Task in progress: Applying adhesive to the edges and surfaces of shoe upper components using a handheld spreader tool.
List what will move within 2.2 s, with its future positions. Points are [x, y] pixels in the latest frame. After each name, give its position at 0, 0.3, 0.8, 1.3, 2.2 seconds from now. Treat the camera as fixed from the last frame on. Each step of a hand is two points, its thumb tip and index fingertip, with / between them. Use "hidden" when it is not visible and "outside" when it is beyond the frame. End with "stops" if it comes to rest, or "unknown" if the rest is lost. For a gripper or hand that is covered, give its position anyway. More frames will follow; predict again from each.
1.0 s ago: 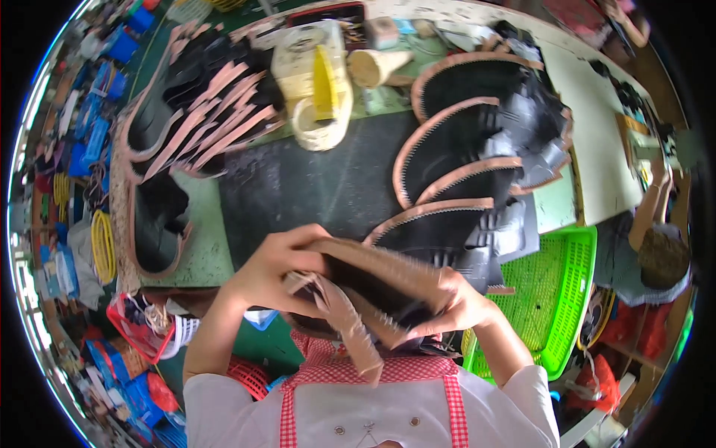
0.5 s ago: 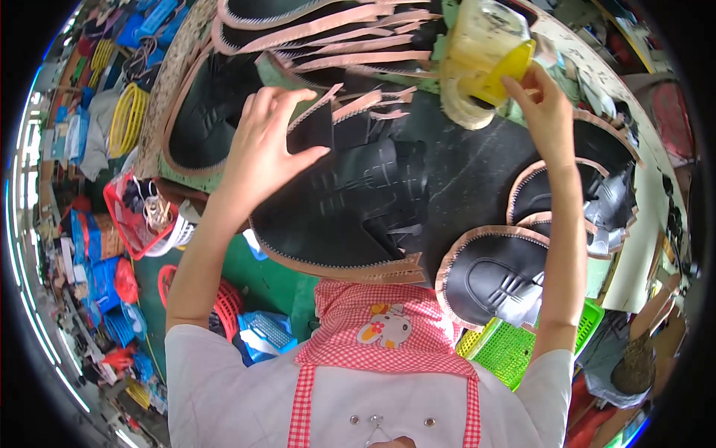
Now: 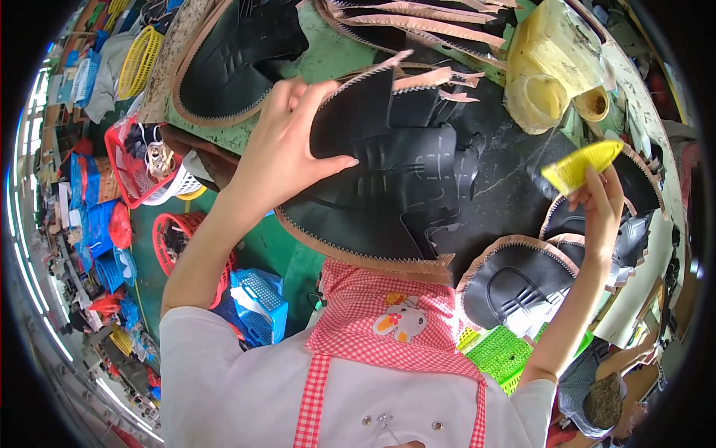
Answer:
yellow glue spreader brush: [580, 167] [504, 195] [514, 185] [521, 189] [527, 211]
single black shoe upper with tan trim: [367, 179] [370, 182] [370, 184] [368, 183] [233, 12]
left hand: [343, 157]/[334, 83] [350, 155]/[360, 80] [355, 154]/[370, 80] [353, 108]/[349, 85] [291, 63]/[275, 40]
right hand: [596, 167]/[590, 156] [499, 200]/[508, 186] [510, 194]/[513, 179] [515, 194]/[521, 184] [517, 212]/[523, 202]

